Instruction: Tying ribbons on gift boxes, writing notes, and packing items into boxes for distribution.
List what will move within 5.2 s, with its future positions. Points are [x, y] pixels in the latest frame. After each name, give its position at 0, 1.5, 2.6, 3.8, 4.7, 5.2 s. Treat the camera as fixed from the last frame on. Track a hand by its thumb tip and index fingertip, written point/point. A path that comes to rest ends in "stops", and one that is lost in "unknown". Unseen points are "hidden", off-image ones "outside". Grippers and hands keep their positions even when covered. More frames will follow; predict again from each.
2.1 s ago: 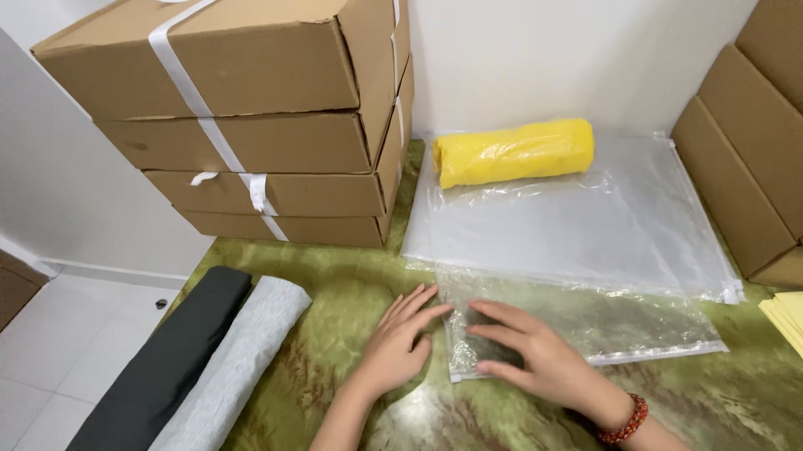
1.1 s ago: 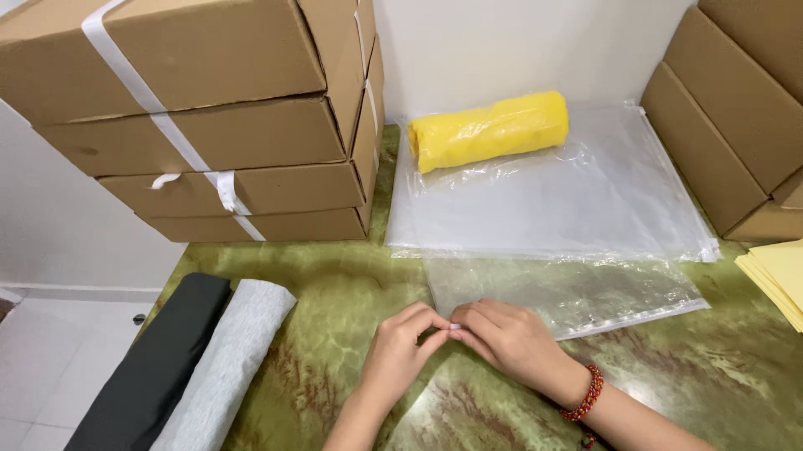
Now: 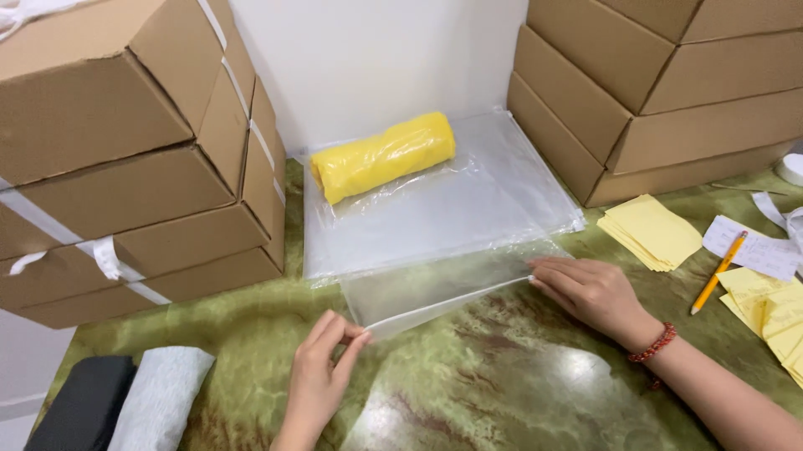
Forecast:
clear zip bag with rolled yellow garment: [414, 210] [416, 230] [418, 205] [446, 251] [459, 280] [467, 288]
left hand: [366, 334]/[359, 347] [338, 256]/[330, 243] [331, 211]/[335, 217] [326, 307]/[348, 327] [350, 356]/[351, 347] [360, 379]/[359, 343]
right hand: [534, 285]/[535, 276] [552, 197]/[553, 185] [489, 171]/[485, 177] [594, 267]/[583, 282] [586, 305]/[581, 320] [599, 321]/[606, 332]

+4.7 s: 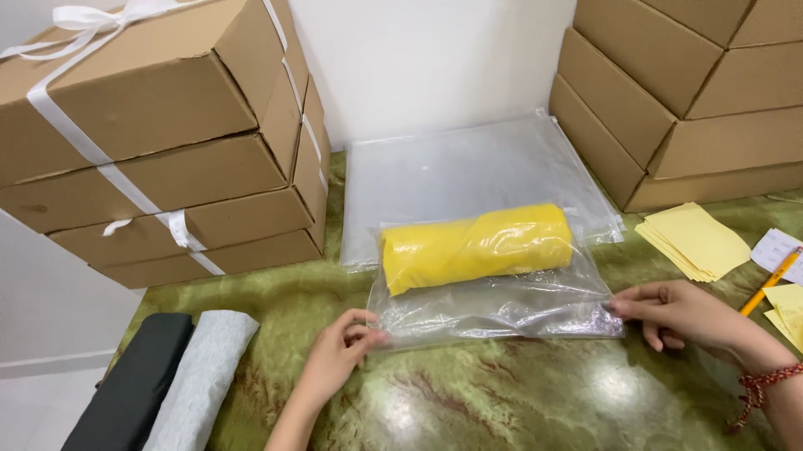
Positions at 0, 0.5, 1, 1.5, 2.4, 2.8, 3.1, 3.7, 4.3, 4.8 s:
clear zip bag with rolled yellow garment: [487, 271] [494, 279] [494, 280] [499, 286] [497, 277] [499, 277] [505, 305] stops
left hand: [381, 331]/[381, 324] [388, 352]/[389, 321] [386, 241]/[391, 249] [412, 236]/[404, 253] [504, 261]/[485, 224] [504, 273]/[488, 236] [542, 191]/[547, 141] [688, 8]/outside outside unknown
right hand: [613, 306]/[607, 321] [626, 323]/[632, 335] [571, 211]/[552, 235] [574, 222]/[570, 237] [527, 240]/[524, 218] [531, 250]/[528, 223] [742, 66]/outside outside outside outside

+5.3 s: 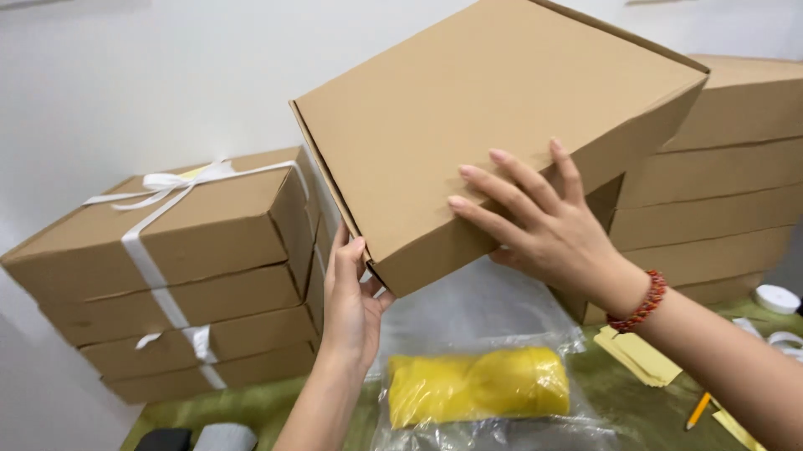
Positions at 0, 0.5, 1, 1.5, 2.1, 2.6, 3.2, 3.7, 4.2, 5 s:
clear zip bag with rolled yellow garment: [483, 398] [483, 398] [483, 398] [483, 398] [483, 398] [483, 398] [487, 425] outside outside outside
brown cardboard mailer box: [489, 138] [486, 297] [490, 308] [465, 288] stops
left hand: [361, 242]/[350, 213] [344, 334]/[362, 338] [346, 318]/[364, 327] [360, 334]/[353, 328] [344, 353]/[351, 341] [371, 400]/[352, 377] [363, 417]/[353, 385] [381, 432]/[363, 406] outside outside/[447, 393]
right hand: [485, 240]/[456, 199] [514, 359]/[488, 317] [525, 296]/[497, 285] [478, 185]/[458, 139] [474, 246]/[478, 245] [595, 408]/[592, 406] outside outside outside [737, 416]/[699, 383]

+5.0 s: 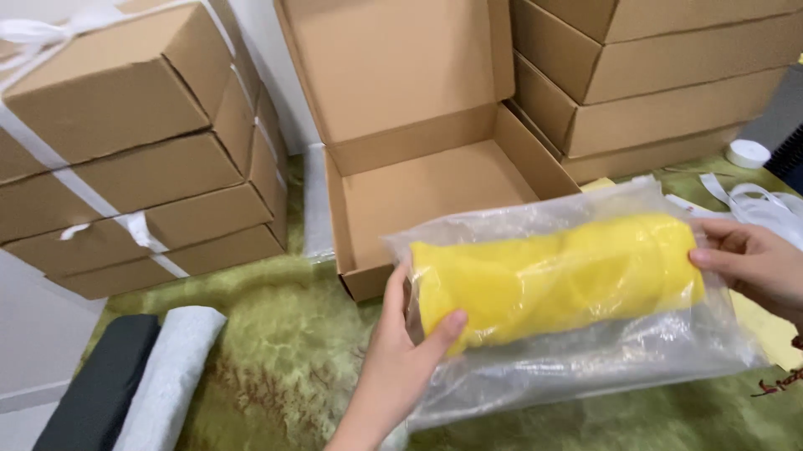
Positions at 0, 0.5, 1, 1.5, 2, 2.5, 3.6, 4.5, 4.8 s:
clear zip bag with rolled yellow garment: [565, 298] [442, 184] [440, 205] [420, 197] [416, 187] [416, 187] hidden hidden hidden
brown cardboard mailer box: [433, 169] [433, 169] [433, 169] [415, 154] [424, 146] [444, 184] [432, 193] [414, 62] [412, 66]
left hand: [459, 310]/[410, 253] [377, 183]/[358, 173] [371, 206]/[340, 195] [350, 198]/[326, 184] [294, 180]/[282, 161] [238, 207]/[250, 185] [276, 256]/[293, 235] [208, 59]/[232, 57] [260, 84]/[239, 76]
right hand: [690, 256]/[660, 231] [500, 144]/[506, 133] [501, 133]/[513, 115] [465, 49]/[478, 32] [498, 75]/[508, 57] [587, 145]/[585, 70] [577, 233]/[578, 184] outside [551, 34]/outside

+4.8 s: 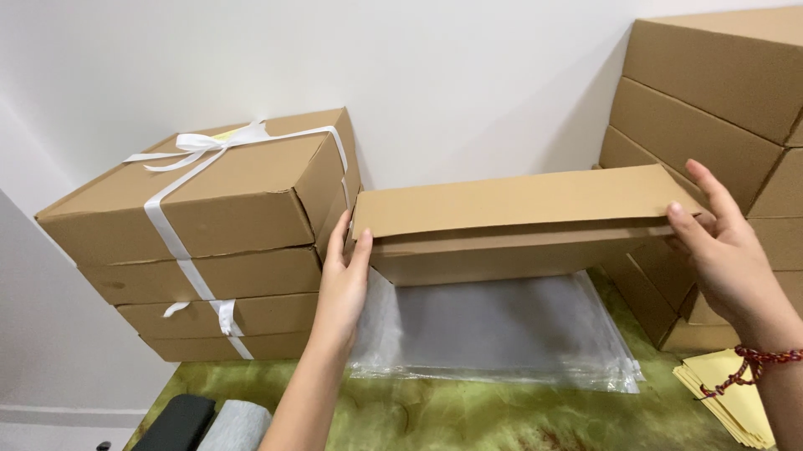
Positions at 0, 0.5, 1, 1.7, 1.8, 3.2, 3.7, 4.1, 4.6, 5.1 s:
brown cardboard mailer box: [514, 228] [516, 246] [499, 349] [503, 316] stops
left hand: [366, 231]/[347, 211] [364, 261]/[343, 236] [404, 368]/[385, 343] [709, 434]/[696, 395] outside outside outside outside outside outside
right hand: [674, 209]/[686, 166] [669, 252]/[682, 216] [659, 395]/[663, 360] outside outside outside outside outside outside outside

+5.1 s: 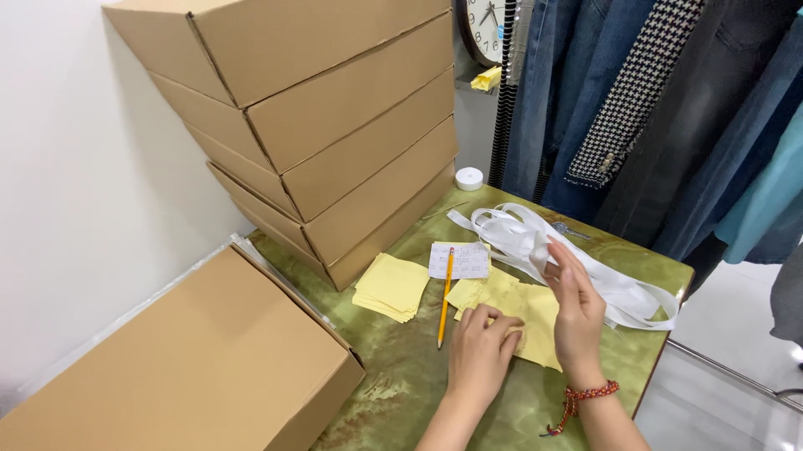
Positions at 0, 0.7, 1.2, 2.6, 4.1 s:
length of white ribbon: hidden [489, 278] [402, 243] outside [232, 410]
left hand: [520, 334]/[518, 323] [509, 215]/[517, 210] [366, 128]/[377, 137] outside outside
right hand: [566, 269]/[548, 249] [566, 284]/[594, 233] [580, 277]/[582, 284] outside [359, 320]/[383, 333]

